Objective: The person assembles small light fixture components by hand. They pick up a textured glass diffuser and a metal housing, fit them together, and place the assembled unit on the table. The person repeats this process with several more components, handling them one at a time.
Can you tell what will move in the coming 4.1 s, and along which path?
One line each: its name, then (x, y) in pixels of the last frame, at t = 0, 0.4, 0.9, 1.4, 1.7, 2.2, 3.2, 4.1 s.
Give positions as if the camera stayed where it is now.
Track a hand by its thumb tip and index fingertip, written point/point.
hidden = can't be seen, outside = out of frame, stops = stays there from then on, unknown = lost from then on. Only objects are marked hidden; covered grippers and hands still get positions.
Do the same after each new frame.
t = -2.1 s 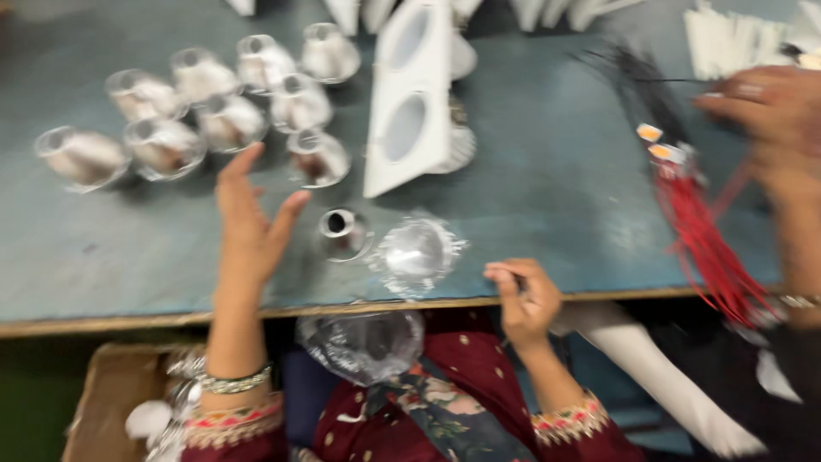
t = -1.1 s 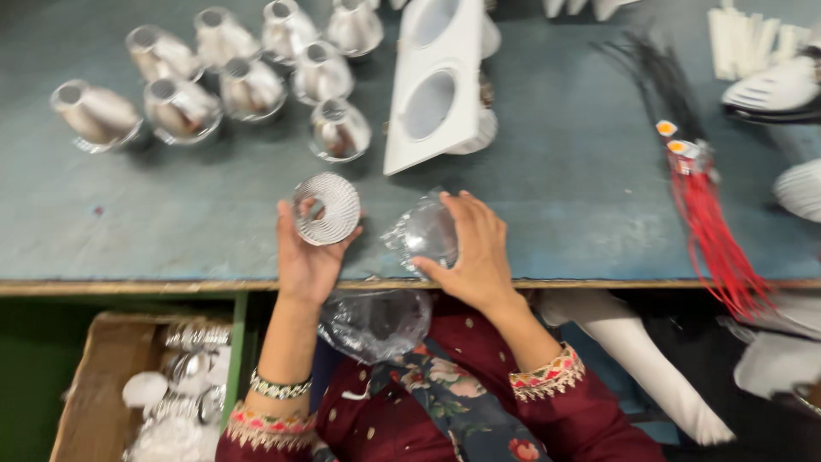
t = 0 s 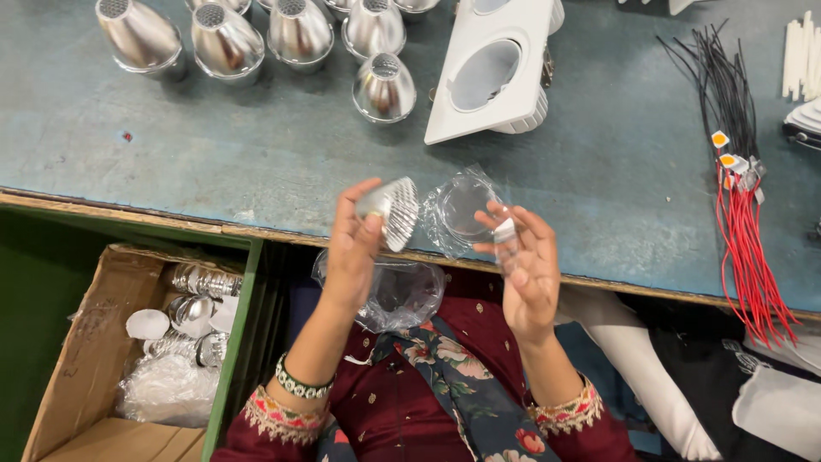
silver reflector cup: (389, 213) (438, 254) (448, 261) (450, 266) (452, 267) (459, 262) (452, 278) (440, 269)
clear round lens: (511, 241) (480, 262) (475, 262) (475, 264) (475, 267) (470, 275) (464, 293) (445, 282)
left hand: (381, 218)/(379, 182) (450, 291)/(441, 226) (464, 306)/(453, 240) (462, 310)/(454, 244) (462, 314)/(457, 247) (461, 307)/(449, 231) (442, 291)/(450, 241) (458, 296)/(450, 253)
right hand: (509, 275)/(518, 207) (484, 285)/(502, 216) (479, 297)/(483, 230) (476, 303)/(482, 237) (473, 307)/(480, 239) (448, 295)/(502, 258) (439, 324)/(480, 266) (431, 299)/(462, 266)

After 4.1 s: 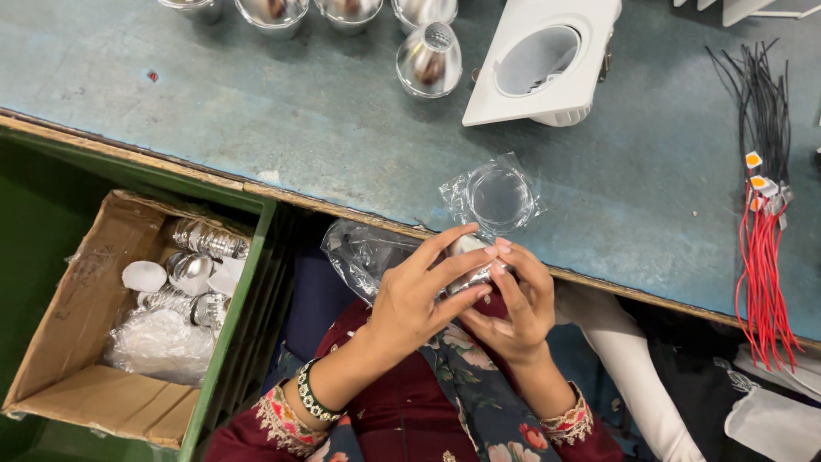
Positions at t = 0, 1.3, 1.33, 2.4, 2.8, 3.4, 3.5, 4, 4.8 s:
silver reflector cup: (470, 263) (486, 274) (486, 275) (484, 279) (496, 295) (501, 288) (496, 284) (386, 117) (364, 77)
clear round lens: (475, 277) (489, 286) (489, 289) (490, 291) (500, 300) (504, 289) (497, 285) (386, 114) (364, 74)
left hand: (487, 294)/(487, 249) (481, 302)/(469, 251) (482, 302)/(470, 252) (482, 305)/(474, 250) (463, 269)/(490, 256) (493, 332)/(502, 269) (493, 322)/(498, 259) (398, 163)/(359, 98) (357, 100)/(312, 54)
right hand: (453, 292)/(494, 264) (494, 296)/(503, 266) (490, 298)/(501, 268) (486, 287)/(497, 273) (518, 277)/(503, 267) (530, 252)/(509, 247) (528, 253)/(505, 240) (548, 251)/(546, 211) (535, 226)/(543, 214)

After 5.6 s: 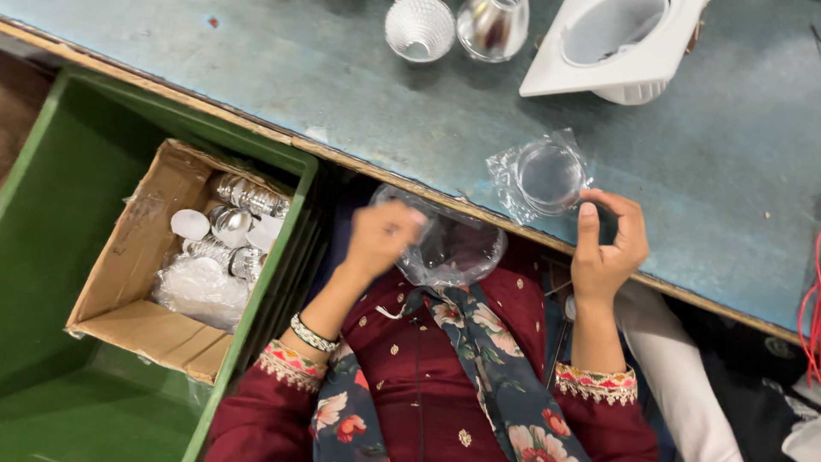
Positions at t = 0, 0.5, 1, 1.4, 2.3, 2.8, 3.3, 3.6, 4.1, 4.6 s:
left hand: (415, 221)/(408, 230) (459, 237)/(460, 224) (474, 238)/(476, 224) (471, 238)/(475, 222) (428, 291)/(430, 274) (445, 301)/(457, 290) (431, 300)/(436, 289) (321, 259)/(296, 236) (321, 269)/(302, 250) (251, 258)/(233, 255)
right hand: (587, 203)/(592, 197) (581, 210)/(585, 204) (557, 223)/(587, 209) (556, 225)/(589, 213) (581, 240)/(610, 225) (597, 246)/(625, 229) (630, 293)/(636, 267) (485, 312)/(480, 294) (387, 309)/(387, 302) (356, 198)/(356, 192)

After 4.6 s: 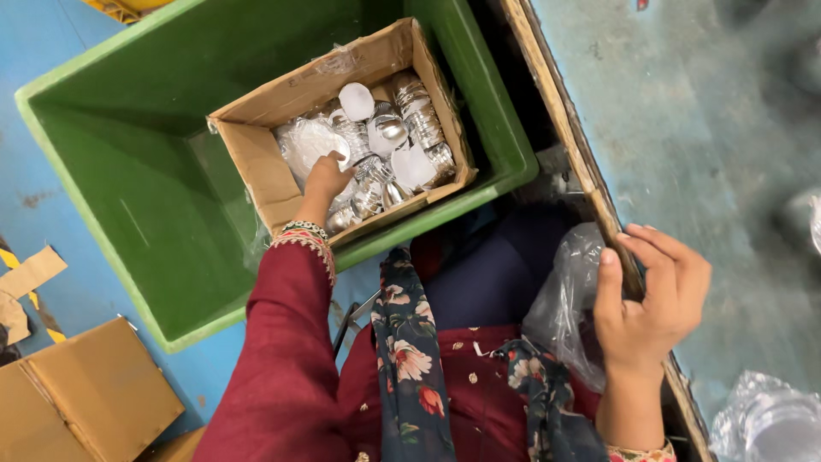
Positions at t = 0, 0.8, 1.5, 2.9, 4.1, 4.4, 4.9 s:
stack of silver reflector cups: hidden (330, 96) (316, 68) (460, 214) (731, 455) (737, 458) outside
left hand: (360, 167)/(343, 151) (339, 103)/(338, 56) (317, 77)/(305, 42) (425, 160)/(481, 152) (713, 386)/(753, 376) (727, 420)/(752, 376) outside
right hand: (609, 253)/(620, 251) (564, 244)/(584, 237) (558, 246)/(582, 239) (624, 324)/(663, 261) outside outside outside

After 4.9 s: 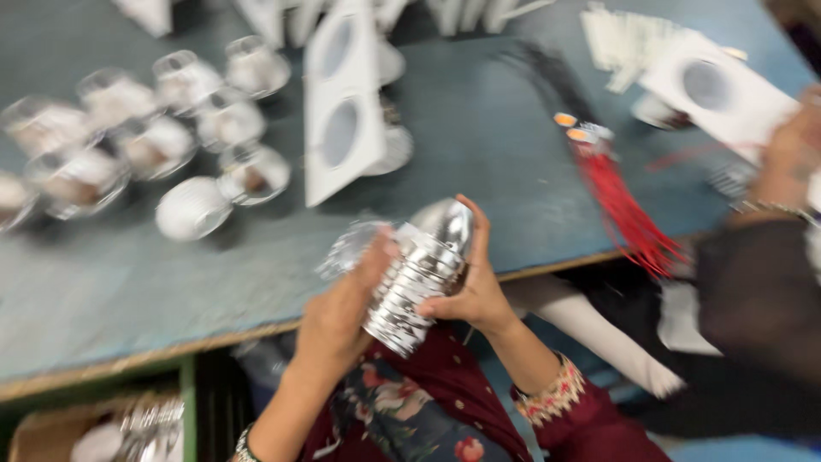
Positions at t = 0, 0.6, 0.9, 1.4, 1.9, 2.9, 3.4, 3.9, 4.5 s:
stack of silver reflector cups: (421, 276) (474, 211) (447, 218) (435, 234) (429, 230) (423, 233) (424, 233) (405, 238) (405, 238)
silver reflector cup: hidden hidden (446, 209) (423, 199) (306, 236) (255, 268) (255, 268) (255, 268) hidden
silver reflector cup: hidden hidden hidden hidden hidden (423, 222) (421, 216) (272, 214) (273, 263)
white paper liner: hidden hidden hidden (439, 231) (428, 214) (547, 207) (473, 256) (476, 238) (450, 215)
left hand: (380, 297)/(389, 243) (428, 252)/(445, 186) (422, 240)/(405, 162) (427, 198)/(414, 165) (308, 233)/(285, 198) (439, 277)/(383, 199) (443, 242)/(414, 180) (309, 241)/(240, 186) (304, 276)/(239, 232)
right hand: (420, 310)/(461, 198) (442, 248)/(503, 178) (424, 266)/(473, 180) (421, 256)/(462, 184) (419, 260)/(455, 190) (539, 193)/(561, 184) (443, 254)/(466, 217) (447, 228)/(460, 214) (420, 212)/(439, 208)

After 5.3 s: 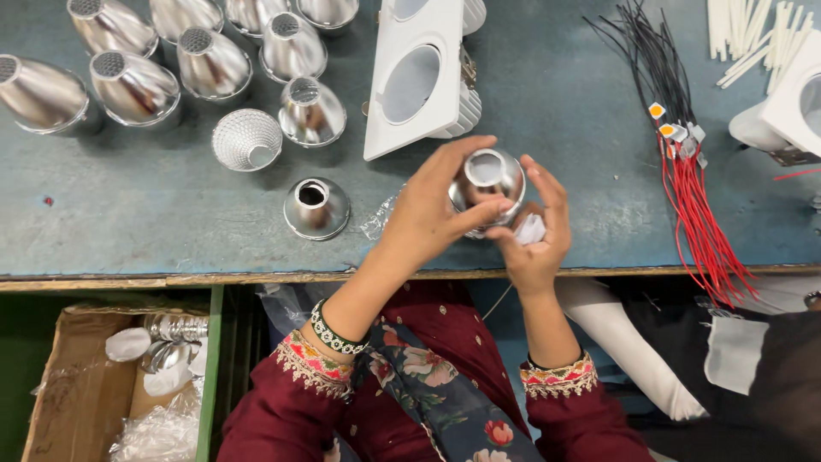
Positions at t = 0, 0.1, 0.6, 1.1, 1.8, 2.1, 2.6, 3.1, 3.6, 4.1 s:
stack of silver reflector cups: (486, 195) (489, 198) (488, 195) (488, 197) (489, 210) (497, 214) (481, 203) (458, 188) stops
nested silver reflector cups: (486, 182) (489, 186) (487, 185) (465, 170) (482, 176) (482, 170) (439, 180) (397, 214) (370, 223) (375, 238)
white paper liner: (530, 230) (520, 228) (514, 228) (517, 227) (506, 231) (516, 232) (522, 230) (472, 235) (435, 243) (413, 294)
white paper liner: (530, 230) (520, 228) (514, 229) (516, 227) (506, 231) (515, 232) (514, 233) (460, 239) (433, 245) (413, 296)
left hand: (505, 209)/(488, 138) (509, 214)/(491, 141) (507, 210)/(491, 142) (462, 148)/(463, 118) (509, 212)/(483, 132) (511, 204)/(468, 123) (472, 208)/(417, 127) (376, 207)/(368, 161) (403, 242)/(335, 187) (378, 254)/(343, 197)
right hand: (488, 228)/(532, 171) (472, 218)/(524, 164) (466, 217)/(523, 163) (460, 227)/(520, 165) (464, 219)/(515, 167) (479, 217)/(513, 194) (517, 207)/(523, 202) (472, 214)/(482, 204) (439, 236)/(440, 195) (410, 266)/(395, 234)

